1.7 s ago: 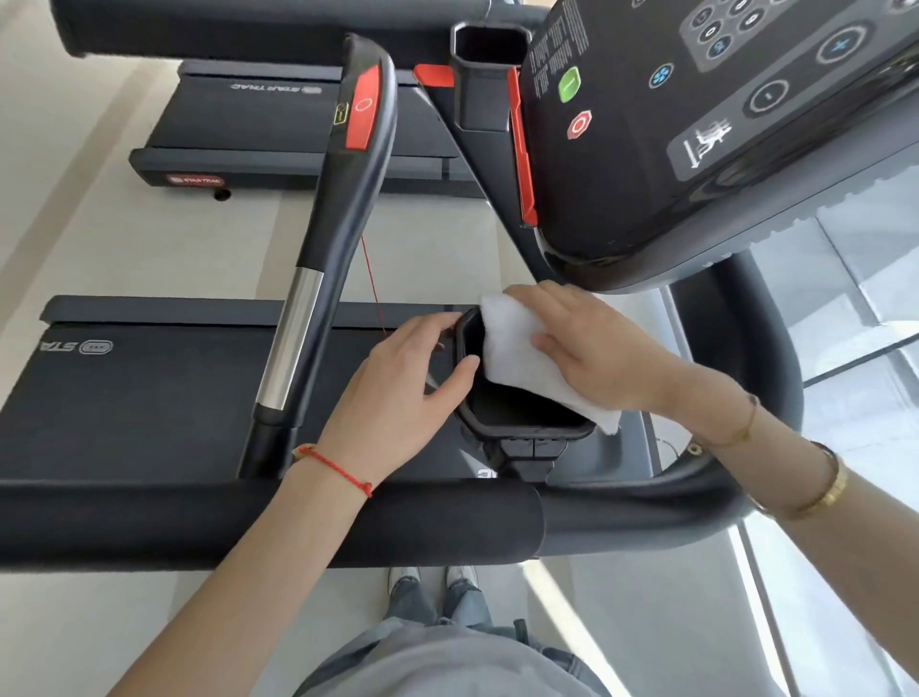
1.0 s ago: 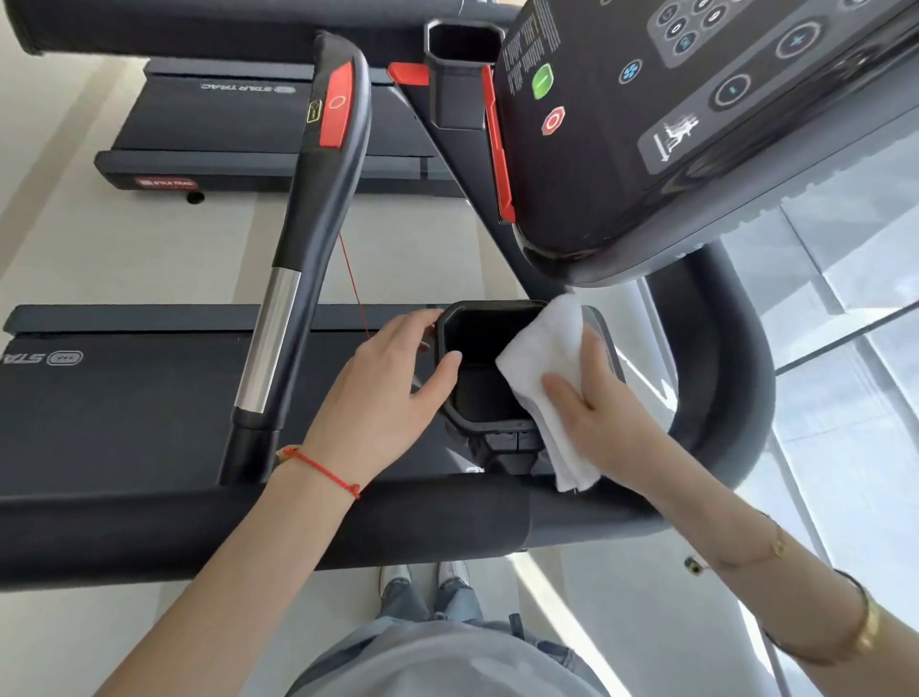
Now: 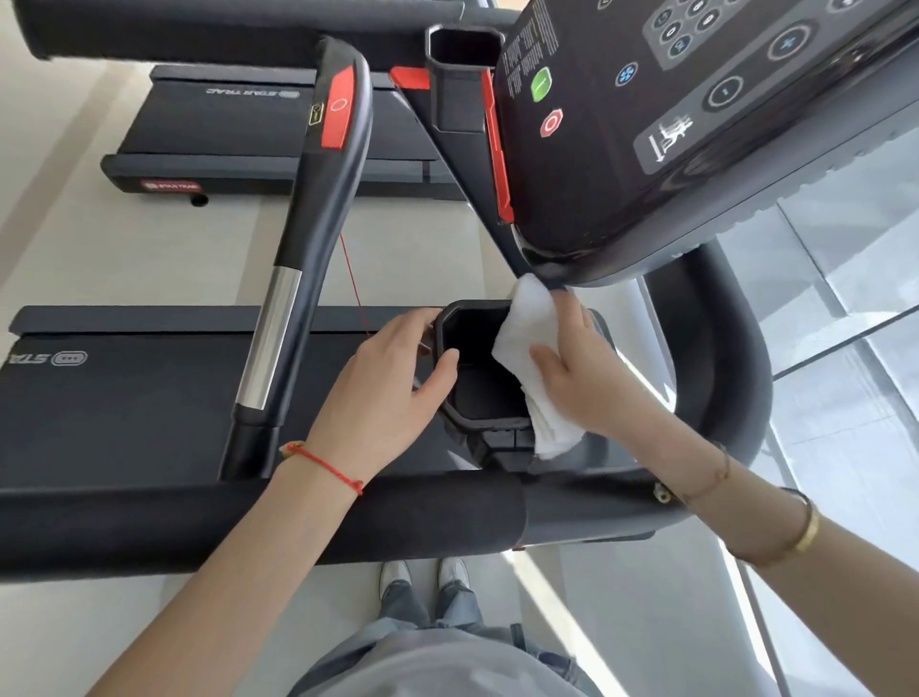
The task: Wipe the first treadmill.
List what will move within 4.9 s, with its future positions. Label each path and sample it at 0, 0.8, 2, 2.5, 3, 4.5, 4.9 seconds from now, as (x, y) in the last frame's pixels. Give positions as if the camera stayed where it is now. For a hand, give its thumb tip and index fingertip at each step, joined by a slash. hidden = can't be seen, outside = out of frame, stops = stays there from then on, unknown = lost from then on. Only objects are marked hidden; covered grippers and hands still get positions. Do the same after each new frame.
white cleaning cloth: (536, 362) (517, 351) (550, 434) (556, 429) (529, 430) (509, 426) (528, 360)
left hand: (454, 350)/(451, 315) (455, 350)/(451, 310) (431, 340)/(444, 310) (435, 344)/(450, 311) stops
right hand: (538, 342)/(541, 300) (513, 347)/(504, 279) (531, 438)/(520, 410) (537, 435)/(518, 408) (500, 432)/(508, 419) (453, 427)/(494, 414) (516, 343)/(516, 304)

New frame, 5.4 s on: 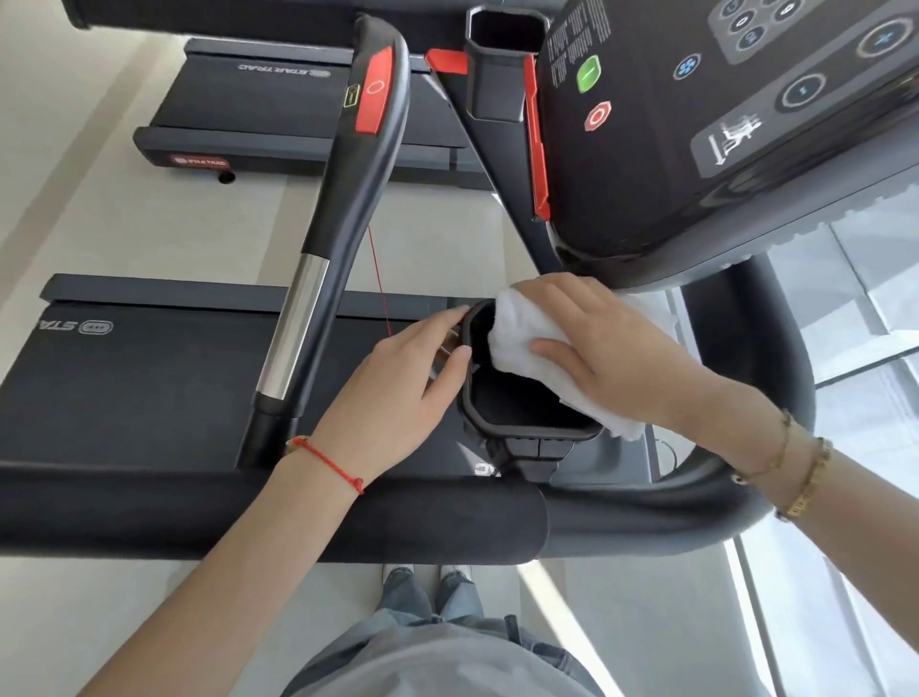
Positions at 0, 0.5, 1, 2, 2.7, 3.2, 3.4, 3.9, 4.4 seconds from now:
white cleaning cloth: (543, 356) (522, 352) (565, 367) (515, 348) (551, 363) (566, 367) (569, 380) (530, 356) (604, 411)
left hand: (466, 349)/(474, 306) (464, 348)/(473, 314) (465, 348)/(473, 304) (464, 350)/(472, 326) (464, 348)/(478, 311) (464, 348)/(475, 312) stops
right hand: (532, 338)/(518, 289) (508, 331)/(481, 286) (560, 368)/(576, 287) (508, 332)/(467, 288) (555, 357)/(545, 280) (565, 361)/(583, 287) (567, 376)/(584, 299) (531, 337)/(499, 282) (601, 404)/(604, 343)

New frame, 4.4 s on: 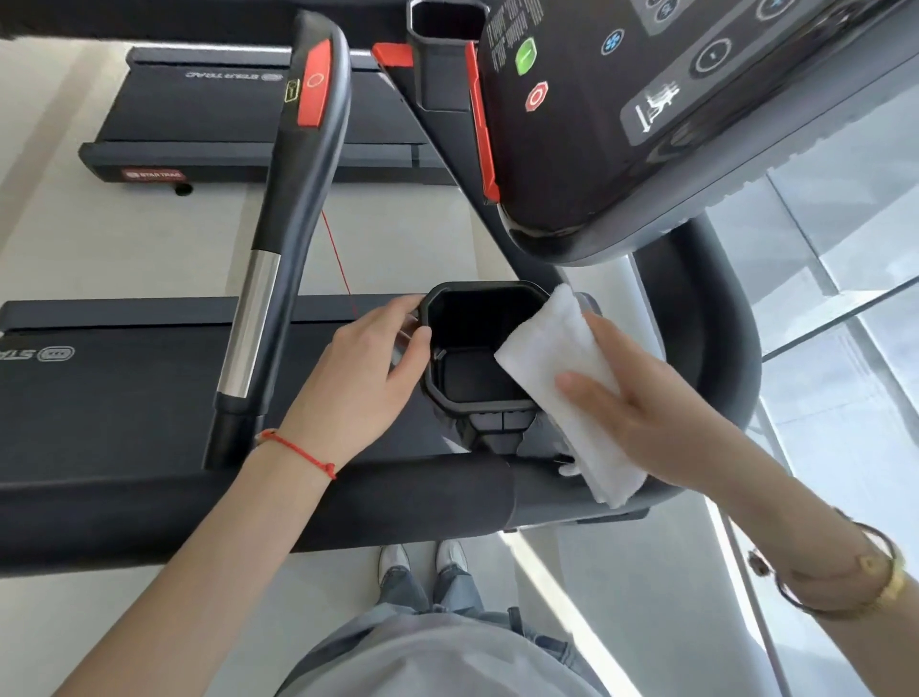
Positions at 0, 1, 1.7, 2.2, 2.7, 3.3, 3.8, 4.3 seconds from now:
white cleaning cloth: (563, 379) (483, 414) (479, 422) (497, 323) (486, 332) (542, 360) (529, 404) (316, 533)
left hand: (423, 329)/(434, 301) (401, 319)/(423, 291) (401, 320)/(416, 290) (442, 333)/(430, 326) (437, 333)/(434, 313) (432, 342)/(426, 302) (384, 410)/(376, 359) (120, 629)/(101, 559)
right hand: (558, 372)/(559, 314) (440, 392)/(458, 391) (436, 402)/(474, 394) (452, 315)/(442, 259) (462, 303)/(434, 257) (531, 353)/(557, 288) (526, 404)/(509, 327) (312, 536)/(253, 465)

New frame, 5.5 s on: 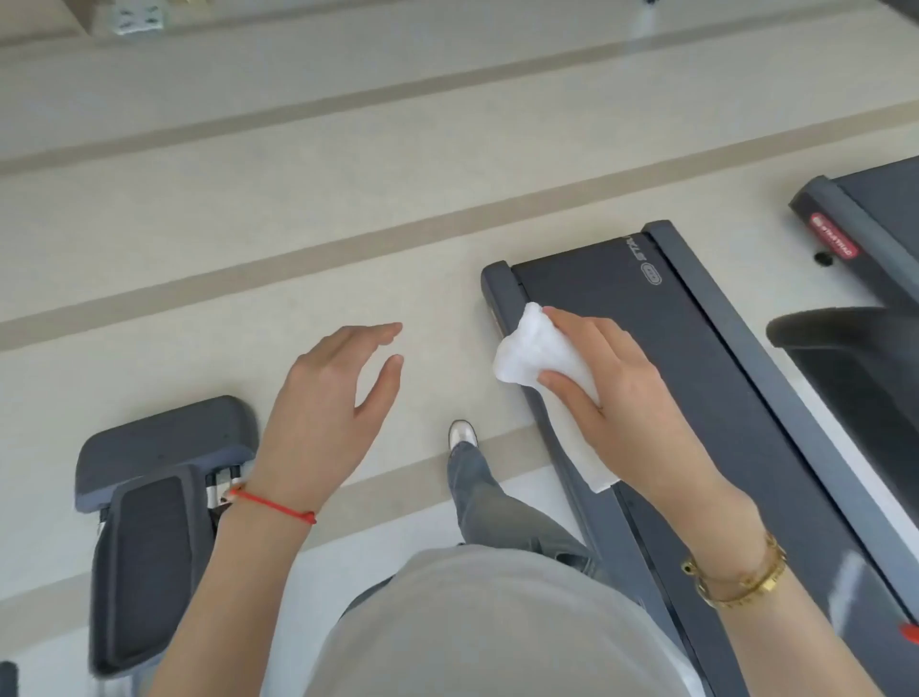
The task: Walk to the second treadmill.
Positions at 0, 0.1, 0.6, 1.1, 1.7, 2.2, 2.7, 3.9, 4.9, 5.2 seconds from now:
white cleaning cloth: (550, 377) (530, 305) (480, 82) outside outside outside outside outside outside outside
left hand: (390, 360)/(396, 332) (381, 292)/(386, 267) (371, 68)/(375, 56) outside outside outside outside outside outside outside
right hand: (549, 370)/(547, 314) (530, 298)/(526, 249) (478, 74)/(480, 41) outside outside outside outside outside outside outside

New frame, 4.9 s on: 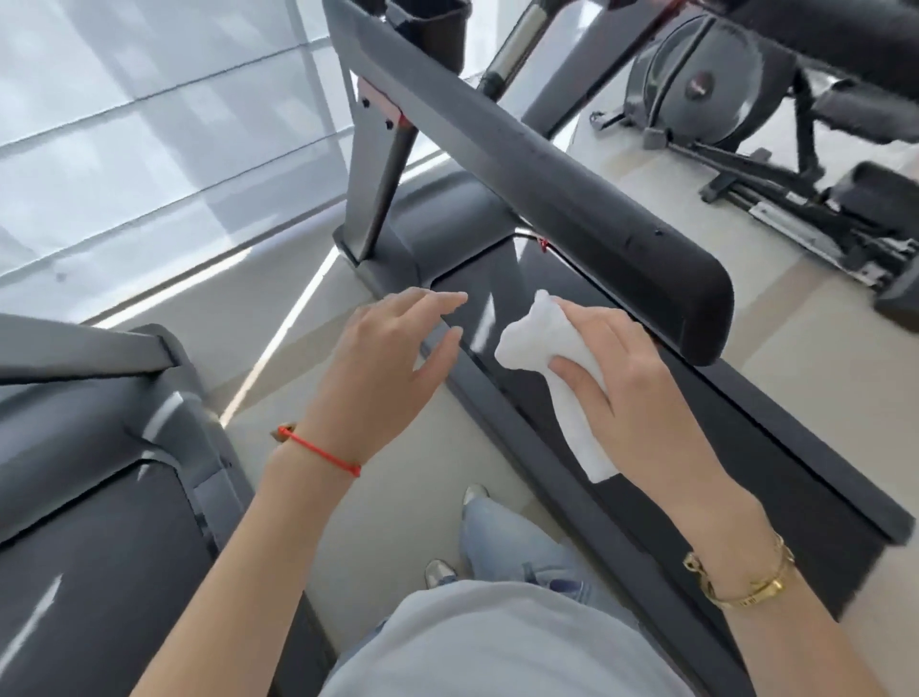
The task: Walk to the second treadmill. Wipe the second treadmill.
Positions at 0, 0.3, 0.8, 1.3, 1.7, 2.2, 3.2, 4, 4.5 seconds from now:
white cleaning cloth: (557, 366) (597, 250) (603, 205) (608, 209) (613, 215) (664, 262) (618, 221) (519, 139) (506, 127)
left hand: (450, 333)/(458, 303) (496, 219)/(506, 197) (541, 135)/(555, 122) (535, 143)/(553, 140) (548, 152)/(566, 153) (600, 195)/(615, 192) (548, 149)/(566, 140) (439, 79)/(457, 77) (438, 79)/(458, 76)
right hand: (559, 355)/(553, 298) (604, 236)/(615, 191) (586, 181)/(596, 166) (611, 171)/(620, 201) (621, 173)/(629, 202) (679, 234)/(695, 246) (603, 174)/(628, 196) (522, 98)/(526, 130) (514, 87)/(513, 125)

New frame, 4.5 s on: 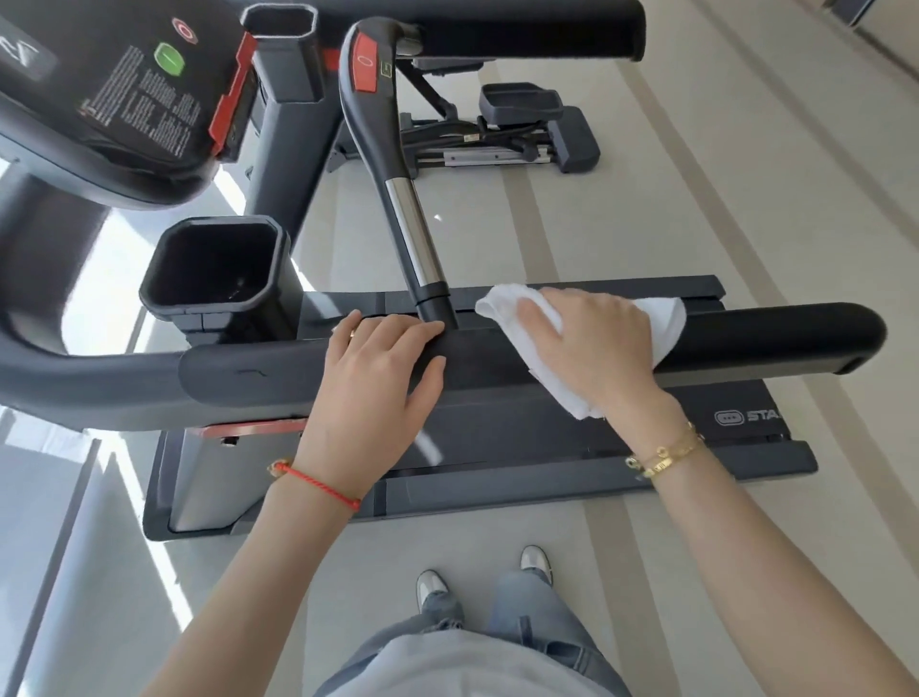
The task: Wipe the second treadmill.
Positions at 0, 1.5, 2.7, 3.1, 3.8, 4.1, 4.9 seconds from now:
white cleaning cloth: (566, 342) (843, 346) (642, 342) (471, 349) (329, 358) (308, 365) (276, 253)
left hand: (433, 360)/(434, 332) (734, 327)/(705, 316) (518, 332)/(514, 309) (276, 336)/(282, 310) (145, 360)/(171, 352) (145, 357)/(170, 349) (116, 293)/(123, 291)
right hand: (531, 296)/(554, 329) (842, 330)/(836, 293) (616, 321)/(610, 304) (432, 331)/(448, 315) (281, 325)/(318, 332) (266, 364)/(284, 325) (265, 234)/(257, 199)

